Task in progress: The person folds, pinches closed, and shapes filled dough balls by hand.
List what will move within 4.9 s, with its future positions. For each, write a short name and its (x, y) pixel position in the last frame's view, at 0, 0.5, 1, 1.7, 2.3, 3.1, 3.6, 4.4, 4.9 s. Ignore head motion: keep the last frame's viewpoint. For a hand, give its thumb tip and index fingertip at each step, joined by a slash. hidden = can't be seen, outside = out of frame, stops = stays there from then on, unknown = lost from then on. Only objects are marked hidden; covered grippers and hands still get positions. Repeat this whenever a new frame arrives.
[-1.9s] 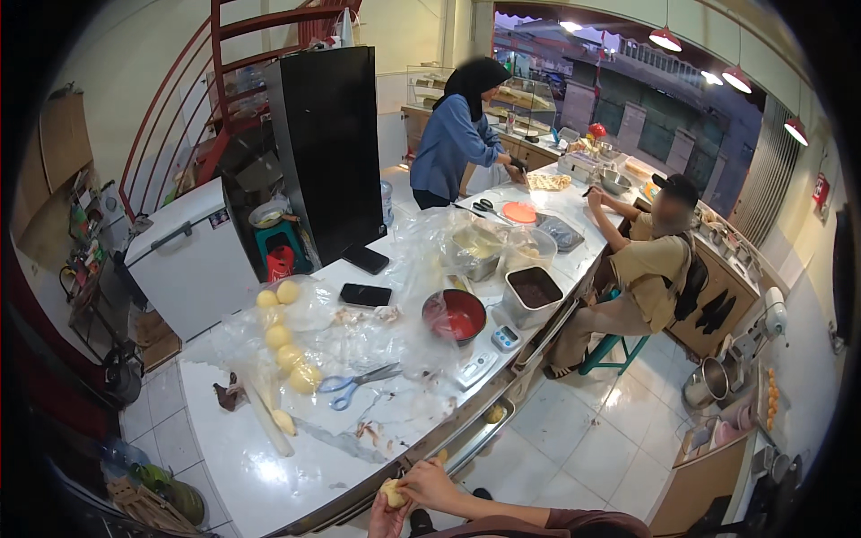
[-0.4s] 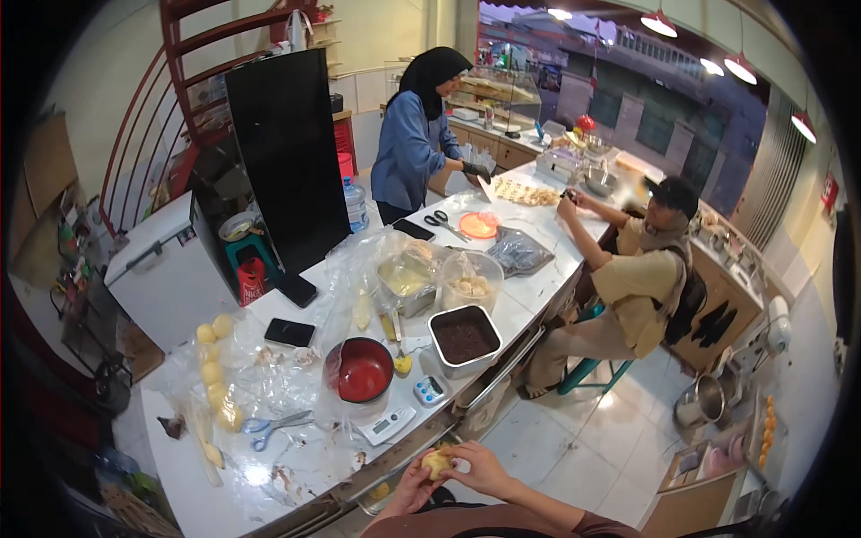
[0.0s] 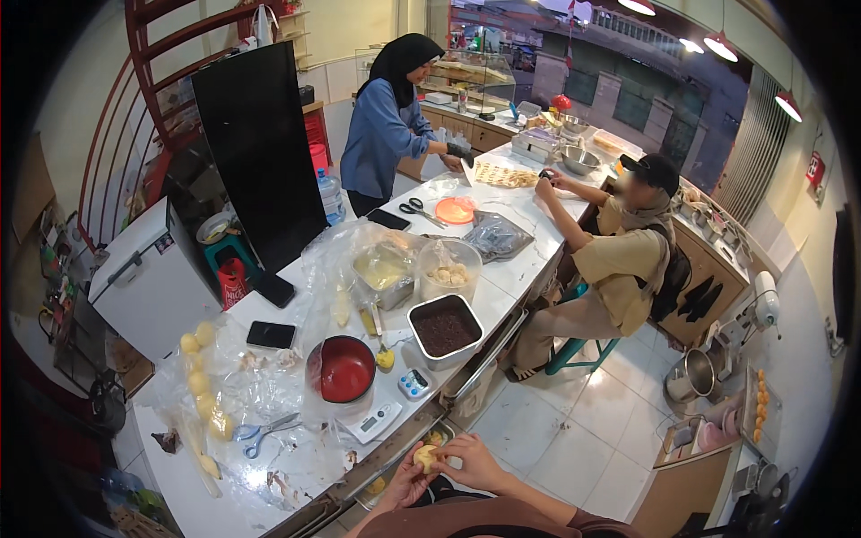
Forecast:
yellow filled dough ball: (426, 459) (434, 465) (412, 458) (418, 447) (428, 447) (359, 458) (212, 520) outside (206, 530)
left hand: (419, 462)/(422, 440) (424, 461)/(430, 442) (393, 454)/(399, 443) (401, 440)/(409, 429) (406, 440)/(414, 427) (336, 449)/(347, 438) (201, 512)/(203, 501) outside (200, 528)/(198, 515)
right hand: (439, 462)/(436, 453) (442, 462)/(445, 456) (637, 315)/(649, 293) (728, 369)/(722, 376) (726, 370)/(718, 361) (742, 385)/(742, 378) outside (262, 473)/(243, 456) outside

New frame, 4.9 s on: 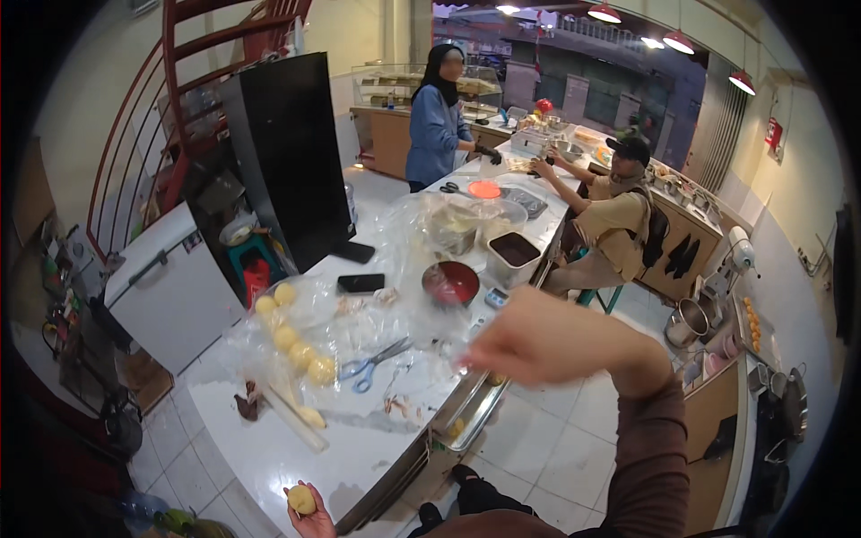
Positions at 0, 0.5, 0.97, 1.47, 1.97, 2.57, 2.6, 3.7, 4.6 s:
yellow filled dough ball: (301, 500) (371, 423) (468, 380) (396, 468) (353, 505) (375, 506) (377, 507) (391, 508) (408, 495)
left hand: (294, 499)/(290, 483) (356, 423)/(353, 409) (448, 379)/(452, 365) (381, 456)/(393, 444) (341, 502)/(352, 486) (365, 495)/(387, 485) (366, 496)/(388, 486) (386, 510)/(391, 486) (383, 489)/(401, 474)
right hand: (497, 305)/(522, 314) (531, 171)/(556, 181) (474, 381)/(466, 368) (405, 467)/(401, 457) (360, 506)/(352, 500) (384, 509)/(382, 501) (385, 509)/(383, 502) (401, 510)/(401, 503) (397, 414)/(392, 367)

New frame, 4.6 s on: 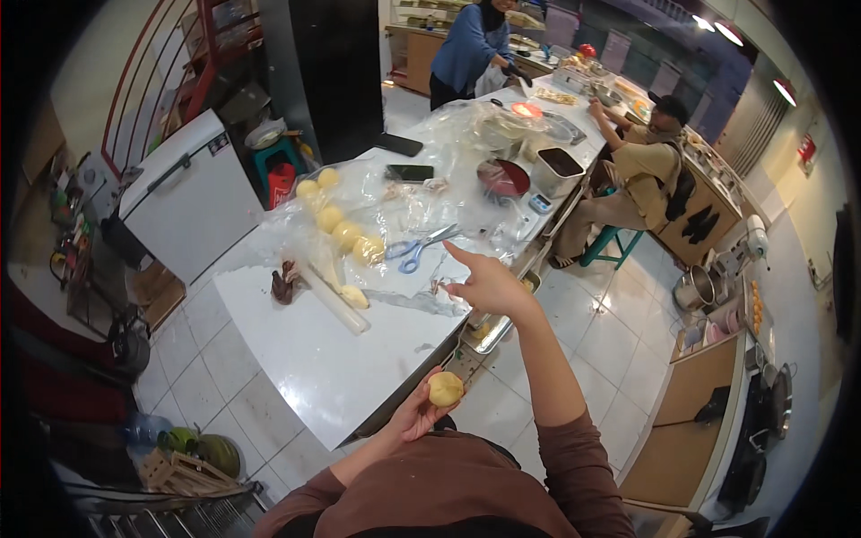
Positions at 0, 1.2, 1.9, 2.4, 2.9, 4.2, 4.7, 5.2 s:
yellow filled dough ball: (445, 389) (461, 372) (551, 384) (569, 377) (603, 365) (583, 368) (595, 364) (549, 368)
left hand: (421, 380)/(438, 366) (443, 376)/(447, 358) (533, 384)/(537, 368) (554, 375)/(558, 358) (593, 367)/(592, 348) (574, 366)/(565, 341) (585, 364)/(588, 350) (544, 376)/(540, 351)
right hand: (454, 287)/(451, 243) (612, 479)/(551, 478) (695, 457)/(649, 462) (648, 421)/(631, 402) (612, 368)/(614, 361) (597, 362)/(599, 351) (609, 360)/(610, 355) (560, 364)/(561, 355)

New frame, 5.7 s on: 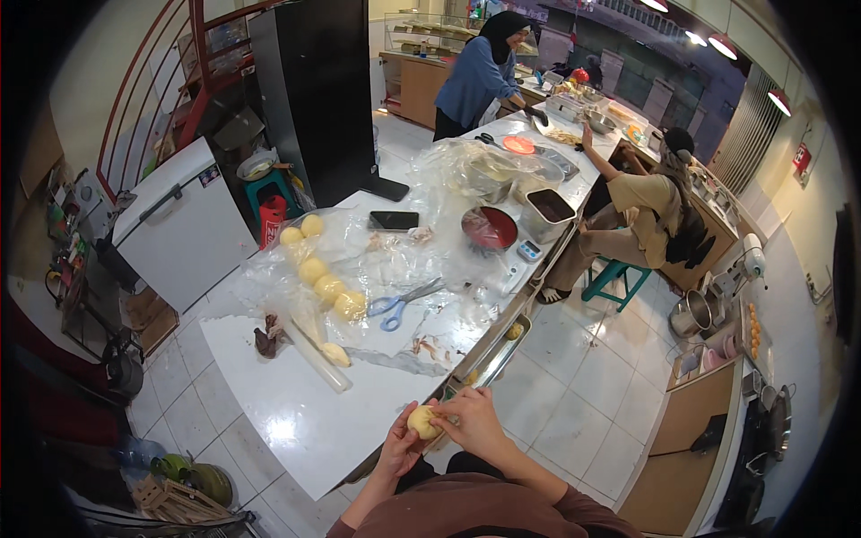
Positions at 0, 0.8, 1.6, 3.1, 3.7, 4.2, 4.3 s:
yellow filled dough ball: (424, 422) (438, 346) (455, 338) (468, 351) (483, 357) (435, 386) (429, 371)
left hand: (413, 426)/(414, 396) (427, 349)/(432, 322) (453, 347)/(445, 313) (465, 357)/(463, 331) (460, 347)/(475, 332) (423, 367)/(437, 356) (414, 355)/(431, 346)
right hand: (436, 417)/(438, 409) (460, 348)/(459, 333) (470, 339)/(468, 331) (485, 351)/(486, 344) (495, 357)/(496, 349) (474, 385)/(471, 372) (481, 384)/(478, 373)

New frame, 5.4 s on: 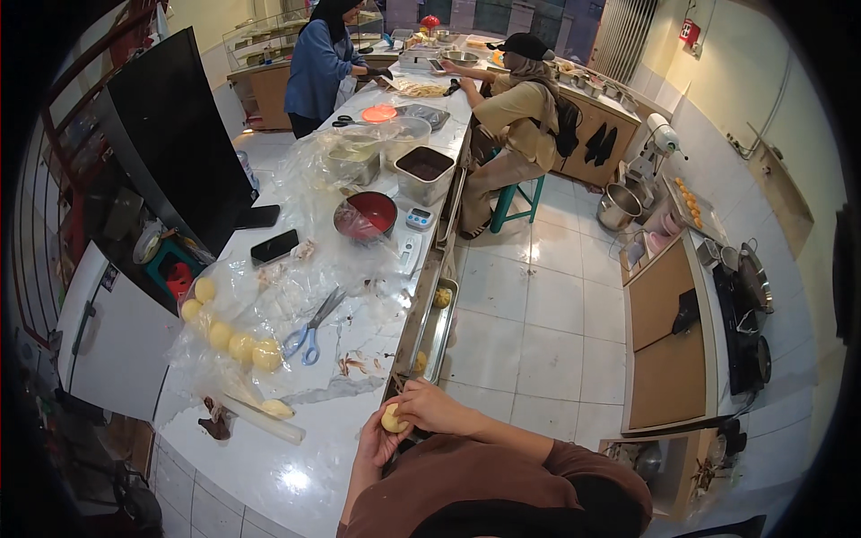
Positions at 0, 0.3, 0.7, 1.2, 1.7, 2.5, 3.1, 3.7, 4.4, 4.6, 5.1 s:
yellow filled dough ball: (394, 418) (392, 404) (394, 395) (403, 397) (385, 409) (381, 406) (383, 411) (322, 409) stops
left hand: (380, 404)/(397, 397) (378, 397)/(390, 386) (381, 393)/(382, 373) (388, 393)/(400, 375) (368, 408)/(380, 387) (375, 413)/(369, 383) (366, 407)/(374, 389) (334, 411)/(326, 397) (334, 398)/(321, 390) stops
right hand: (408, 418)/(402, 413) (402, 406)/(398, 398) (409, 395)/(408, 387) (412, 392)/(415, 386) (397, 414)/(392, 405) (392, 407)/(394, 401) (392, 407)/(392, 378) (401, 408)/(391, 393) (311, 351)/(302, 341) (318, 344)/(311, 341) (328, 351)/(319, 346)

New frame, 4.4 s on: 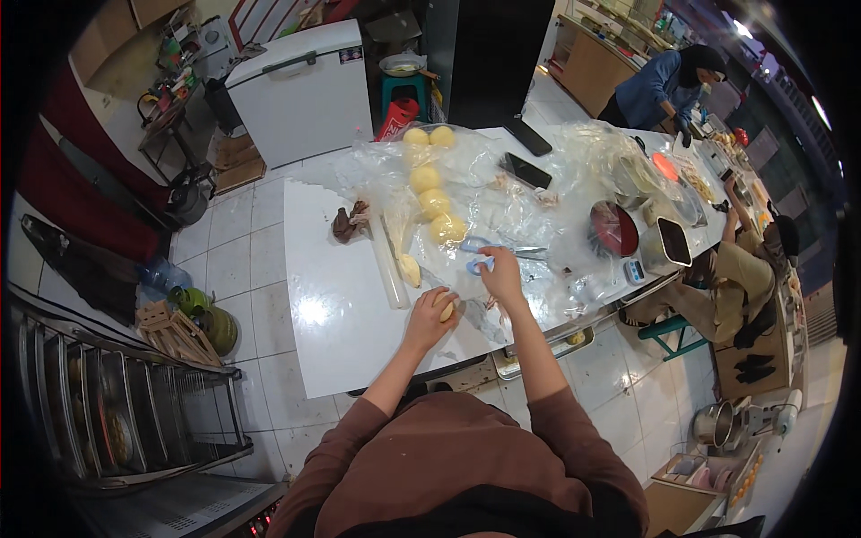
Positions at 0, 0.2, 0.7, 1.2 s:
blue-handled scissors: (502, 253) (502, 253) (500, 263) (523, 239)
right hand: (481, 264)/(482, 251) (484, 265)/(482, 257) (485, 277)/(484, 266) (513, 252)/(521, 234)

